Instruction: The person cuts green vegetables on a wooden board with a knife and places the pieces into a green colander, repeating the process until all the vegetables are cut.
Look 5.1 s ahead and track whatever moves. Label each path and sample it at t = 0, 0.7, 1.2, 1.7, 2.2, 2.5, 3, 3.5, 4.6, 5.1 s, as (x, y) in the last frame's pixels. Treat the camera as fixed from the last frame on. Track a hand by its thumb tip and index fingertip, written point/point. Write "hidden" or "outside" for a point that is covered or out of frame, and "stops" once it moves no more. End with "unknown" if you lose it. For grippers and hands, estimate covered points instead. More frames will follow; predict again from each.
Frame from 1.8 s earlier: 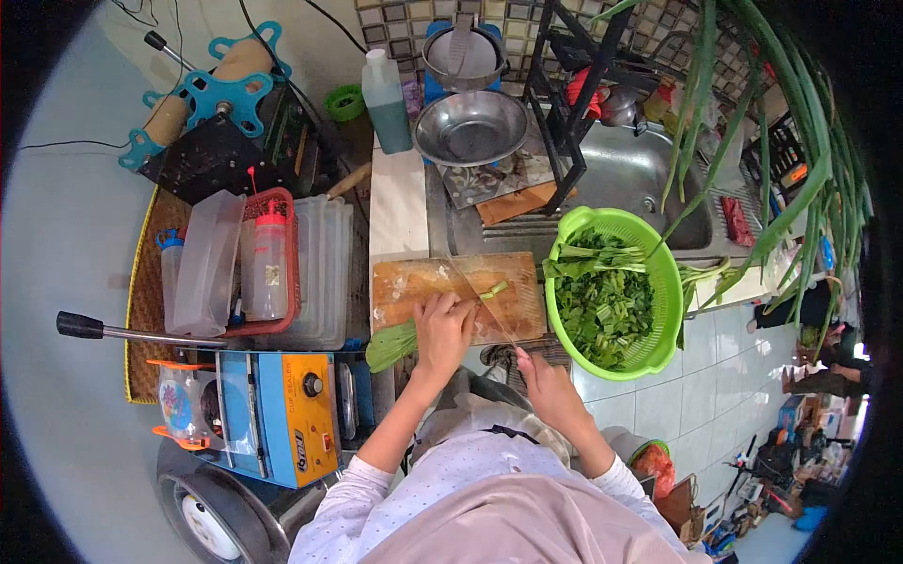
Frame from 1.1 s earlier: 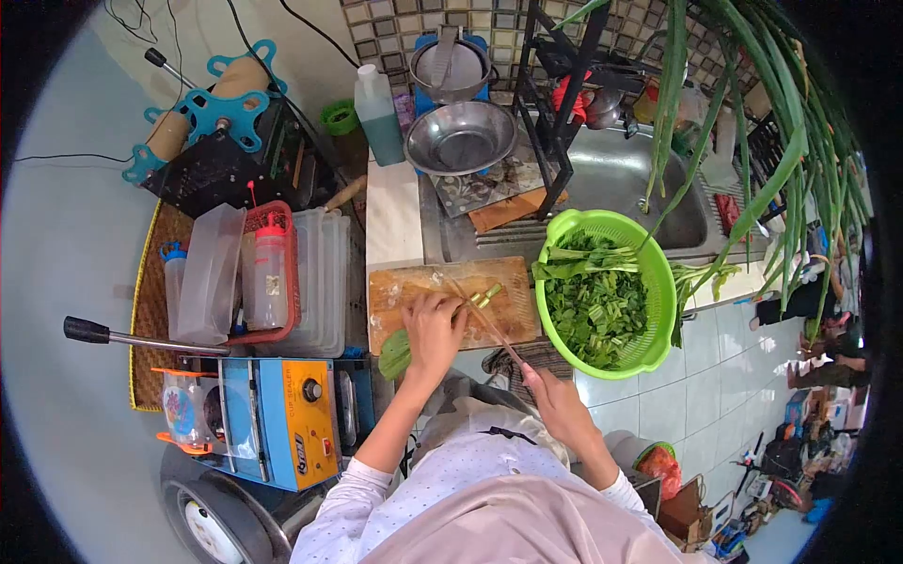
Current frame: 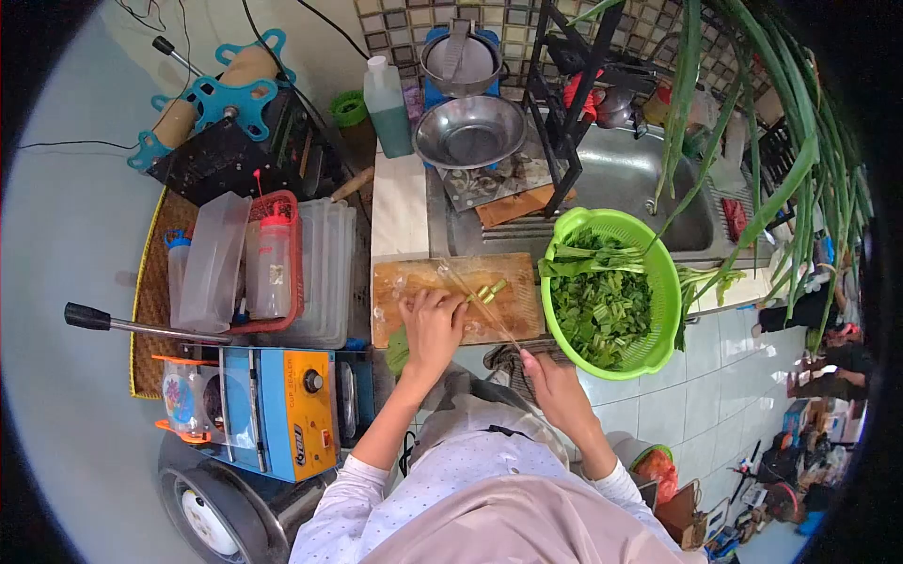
pink kitchen knife: (497, 326) (496, 332) (485, 317) (493, 331) (489, 331) (485, 329) (492, 327) (498, 337) (478, 323) (492, 336)
large leafy green stalk: (401, 344) (400, 345) (399, 348) (401, 348) (402, 351) (401, 350) (453, 308) (458, 303) stops
right hand: (529, 360)/(530, 368) (527, 371)/(535, 378) (512, 352)/(521, 360) (525, 364)/(526, 367) (523, 368)/(527, 373) (516, 365)/(520, 369) (521, 359)/(524, 366) (526, 371)/(527, 378) (503, 355)/(512, 362) (518, 368)/(522, 376)

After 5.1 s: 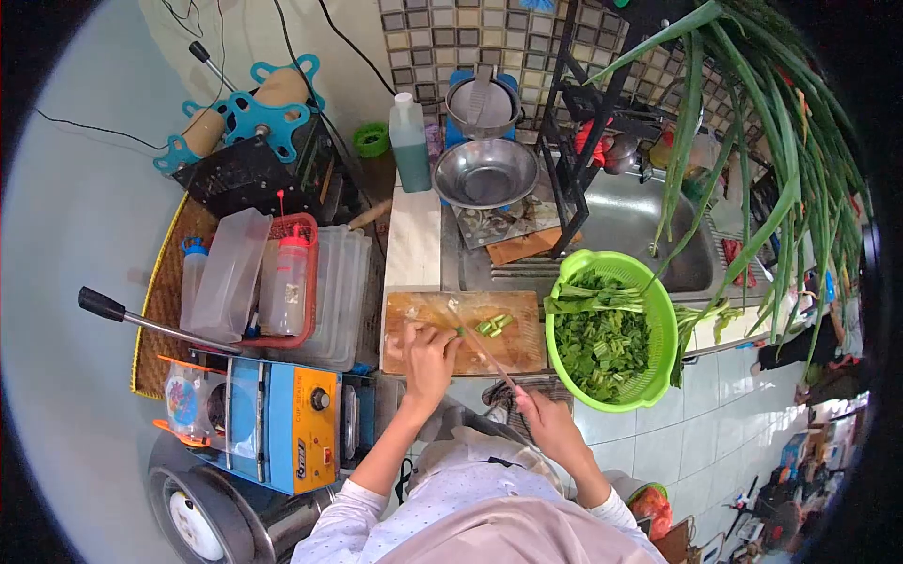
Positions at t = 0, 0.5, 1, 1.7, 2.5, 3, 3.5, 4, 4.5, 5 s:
pink kitchen knife: (497, 367) (488, 370) (478, 351) (484, 373) (484, 362) (476, 380) (456, 370) (481, 364) (473, 376) (467, 365)
large leafy green stalk: (464, 331) (463, 330) (463, 328) (454, 337) (436, 347) (439, 348) (442, 345) (444, 349) (451, 343) (450, 342)
left hand: (458, 342)/(455, 335) (453, 345)/(453, 338) (449, 349)/(451, 335) (443, 351)/(440, 345) (438, 360)/(440, 350) (433, 356)/(429, 347) (431, 362)/(430, 356) (437, 357)/(436, 348) stops
right hand: (520, 398)/(523, 406) (511, 400)/(517, 408) (507, 381)/(509, 391) (517, 406)/(526, 416) (512, 389)/(515, 399) (506, 409)/(514, 414) (479, 396)/(491, 402) (514, 395)/(516, 405) (507, 409)/(512, 417) (494, 392)/(503, 399)

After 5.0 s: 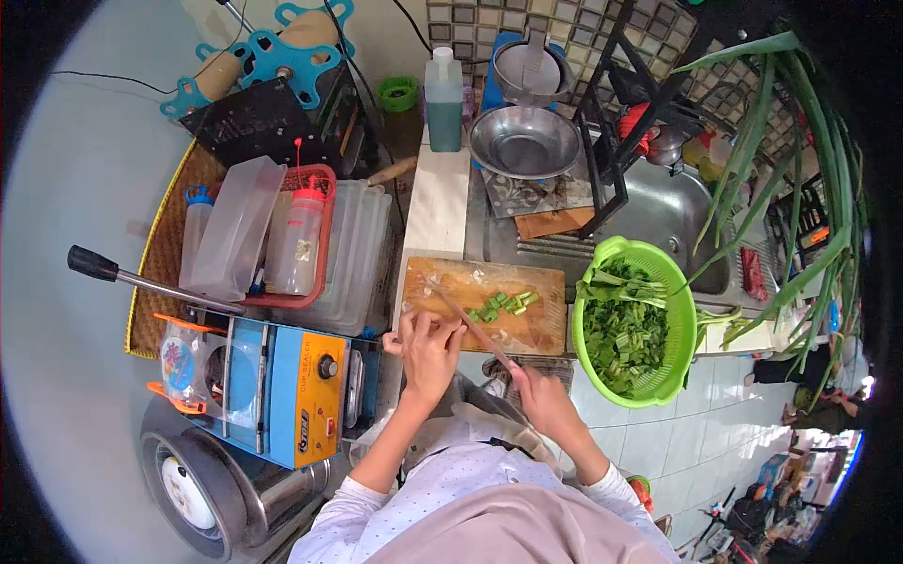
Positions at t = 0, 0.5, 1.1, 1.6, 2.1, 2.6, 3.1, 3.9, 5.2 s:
pink kitchen knife: (488, 343) (490, 359) (467, 344) (510, 358) (551, 351) (527, 356) (547, 361) (660, 397) (670, 432)
large leafy green stalk: (473, 316) (454, 329) (455, 321) (498, 306) (494, 309) (498, 309) (532, 304) hidden hidden
left hand: (457, 332)/(456, 324) (446, 334)/(445, 326) (444, 337)/(445, 333) (440, 329)/(434, 327) (496, 328)/(474, 303) (501, 325)/(495, 299) (525, 324)/(521, 297) (645, 298)/(644, 289) (653, 285)/(652, 281)
right hand: (515, 374)/(520, 381) (523, 389)/(522, 401) (492, 377)/(502, 384) (536, 397)/(532, 401) (578, 382)/(548, 402) (553, 386)/(524, 406) (572, 400)/(539, 421) (658, 450)/(638, 450) (661, 474)/(647, 470)

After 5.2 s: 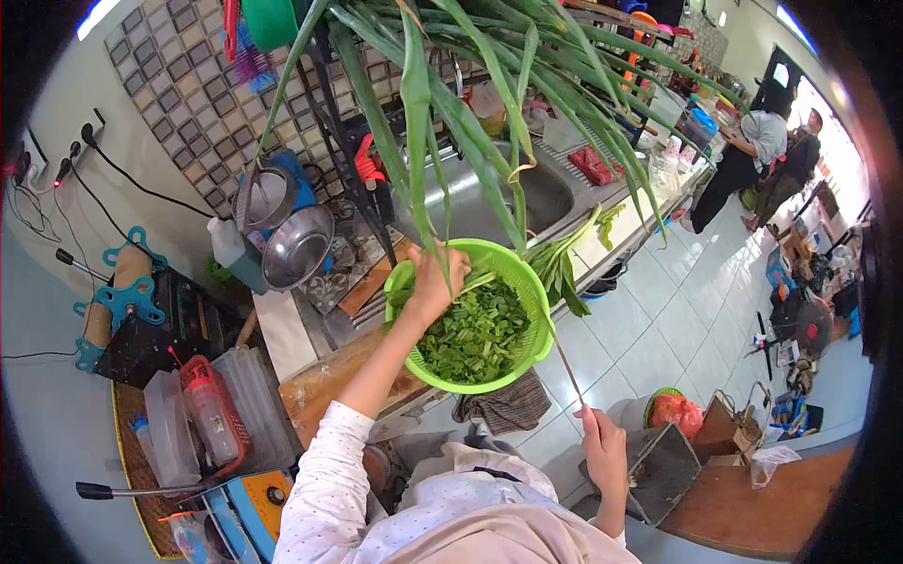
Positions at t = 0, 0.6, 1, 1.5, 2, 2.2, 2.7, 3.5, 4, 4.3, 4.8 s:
pink kitchen knife: (569, 372) (511, 379) (417, 410) (398, 405) (392, 408) (392, 408) (380, 399) (391, 412) (383, 404) (394, 395) (385, 414)
small leafy green stalk: hidden (334, 352) (349, 400) (357, 392) (357, 392) (357, 392) (351, 404) (351, 391) stops
left hand: (463, 272)/(461, 268) (332, 369)/(327, 362) (360, 408)/(346, 399) (358, 398)/(354, 394) (357, 400)/(356, 398) (357, 400)/(357, 399) (355, 397)/(352, 395) (354, 406)/(350, 402) (350, 404)/(346, 401) (355, 395)/(343, 389) (346, 410)/(340, 405)
right hand: (588, 413)/(580, 416) (528, 404)/(525, 409) (444, 426)/(446, 422) (434, 425)/(438, 424) (428, 430)/(437, 430) (427, 431)/(436, 429) (414, 414)/(423, 418) (424, 430)/(438, 432) (416, 417)/(433, 423) (431, 415)/(446, 421) (422, 429)/(440, 435)

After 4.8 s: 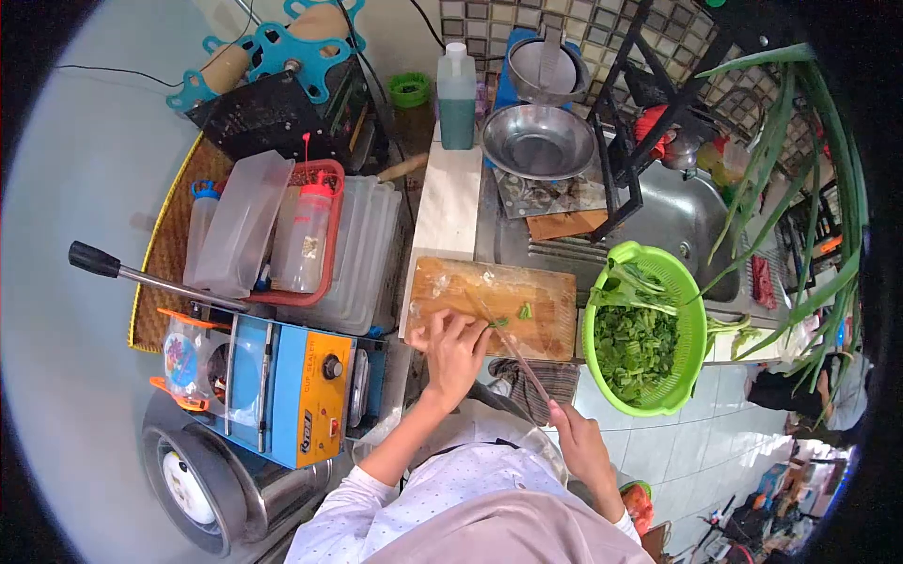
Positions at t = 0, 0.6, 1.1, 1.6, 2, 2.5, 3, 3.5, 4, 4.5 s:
pink kitchen knife: (523, 367) (519, 368) (514, 354) (562, 354) (553, 360) (547, 368) (655, 400) (680, 406) (679, 416) (660, 394)
small leafy green stalk: (498, 323) (497, 321) (500, 318) (508, 320) (519, 305) (519, 302) hidden hidden hidden hidden
left hand: (485, 334)/(483, 325) (481, 336)/(483, 327) (478, 327)/(475, 323) (512, 331)/(501, 307) (513, 320)/(514, 293) (514, 312)/(516, 294) (631, 352)/(636, 335) (663, 310)/(662, 302) (665, 292)/(660, 292) (606, 284)/(602, 278)
right hand: (556, 409)/(554, 419) (545, 416)/(550, 419) (542, 398)/(544, 400) (585, 397)/(560, 415) (579, 395)/(553, 417) (573, 399)/(546, 421) (656, 453)/(625, 460) (670, 458)/(641, 461) (669, 461)/(641, 464) (657, 443)/(629, 450)

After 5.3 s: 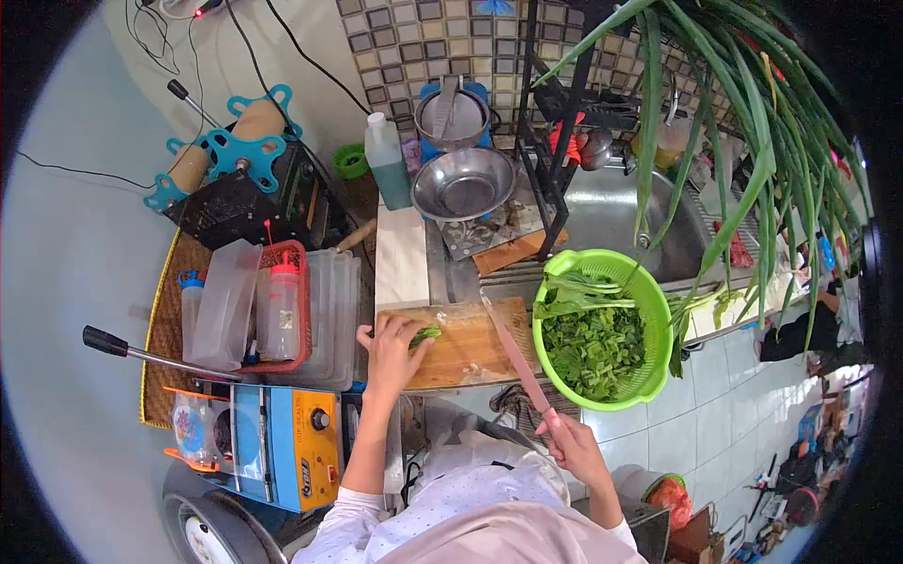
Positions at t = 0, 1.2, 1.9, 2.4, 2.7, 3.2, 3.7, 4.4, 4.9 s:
pink kitchen knife: (525, 375) (522, 390) (511, 395) (521, 384) (519, 399) (603, 386) (611, 376) (574, 361) (541, 368)
left hand: (427, 340)/(422, 328) (477, 360)/(474, 357) (474, 364)/(473, 357) (466, 353)/(462, 350) (485, 358)/(481, 344) (564, 334)/(565, 325) (478, 325)/(478, 317) (415, 322)/(411, 315) (431, 327)/(426, 322)
right hand: (554, 416)/(539, 435) (548, 423)/(542, 432) (535, 437)/(544, 441) (547, 425)/(533, 439) (555, 423)/(529, 448) (597, 445)/(562, 449) (609, 433)/(574, 436) (584, 417)/(552, 424) (558, 418)/(533, 427)

